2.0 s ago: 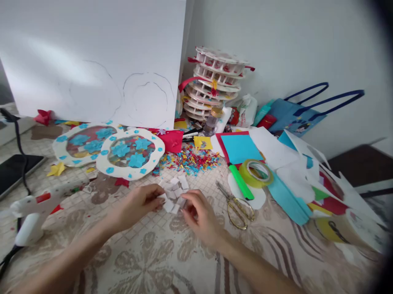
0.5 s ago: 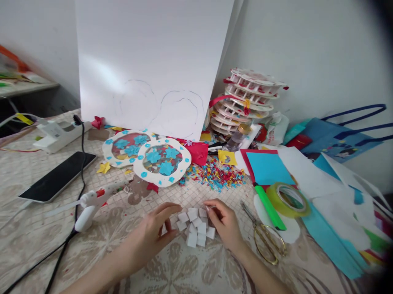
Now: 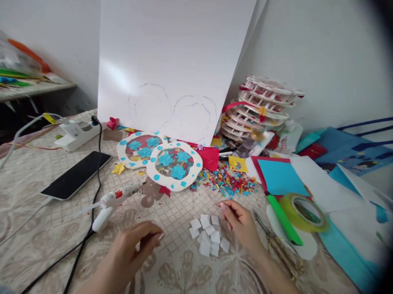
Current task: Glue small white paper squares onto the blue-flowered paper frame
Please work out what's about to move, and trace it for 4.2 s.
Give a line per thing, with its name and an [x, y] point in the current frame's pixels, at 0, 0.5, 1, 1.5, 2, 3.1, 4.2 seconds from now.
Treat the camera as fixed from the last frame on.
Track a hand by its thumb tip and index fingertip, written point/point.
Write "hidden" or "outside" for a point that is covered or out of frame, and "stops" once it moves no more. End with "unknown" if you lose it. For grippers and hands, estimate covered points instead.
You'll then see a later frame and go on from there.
white hot glue gun: [116, 199] [116, 199] [122, 217] [115, 211] [108, 205] stops
blue-flowered white paper frame: [174, 165] [174, 165] [174, 165] [174, 165] [174, 165] [174, 161] [262, 201]
left hand: [158, 236]/[161, 241] [109, 218]/[105, 208] [103, 231]/[106, 213] unknown
right hand: [222, 206]/[218, 210] [219, 212]/[215, 214] [221, 211]/[216, 213] [220, 210]/[216, 212] [209, 179]/[208, 178] [200, 163]/[207, 168] [304, 214]/[305, 221]

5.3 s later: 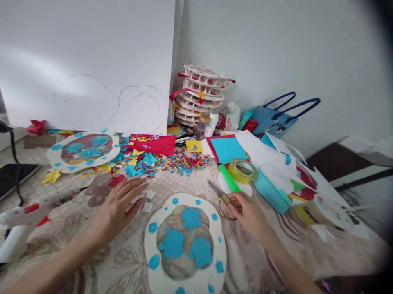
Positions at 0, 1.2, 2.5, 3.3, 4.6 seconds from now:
blue-flowered white paper frame: [185, 243] [187, 246] [185, 234] stops
pile of small white paper squares: [144, 198] [128, 189] stops
small white paper square: hidden [148, 207] hidden [151, 196] [166, 204]
left hand: [143, 200]/[152, 186] [144, 271]/[149, 226] unknown
right hand: [231, 204]/[229, 201] [228, 204]/[225, 198] [215, 176]/[212, 176] [213, 181]/[209, 181] [169, 208]/[162, 199]

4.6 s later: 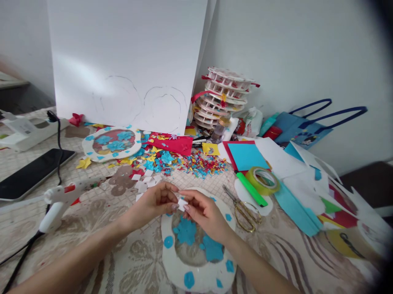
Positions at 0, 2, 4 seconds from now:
white hot glue gun: [68, 195] [134, 200] [151, 208]
small white paper square: [182, 203] [189, 197] [190, 196]
left hand: [179, 207]/[178, 193] [131, 217]/[127, 236] [151, 228]/[146, 234]
right hand: [186, 207]/[179, 197] [192, 202]/[191, 194] [197, 199]/[192, 193]

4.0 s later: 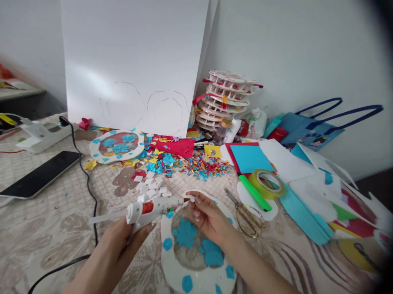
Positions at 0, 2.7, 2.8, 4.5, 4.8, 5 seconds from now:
white hot glue gun: [150, 209] [144, 209] [144, 209] [142, 214] stops
left hand: [149, 228]/[145, 235] [144, 225]/[144, 222] [143, 223]/[142, 223] [142, 227]/[144, 220] stops
right hand: [196, 201]/[191, 195] [192, 200]/[182, 195] stops

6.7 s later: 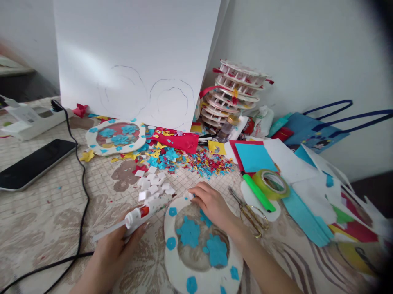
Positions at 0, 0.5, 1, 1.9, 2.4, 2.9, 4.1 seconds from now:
left hand: [145, 226]/[147, 215] [145, 226]/[146, 217] [145, 225]/[146, 214] [145, 225]/[146, 216] [145, 225]/[146, 218] [146, 225]/[146, 217] [145, 225]/[145, 225]

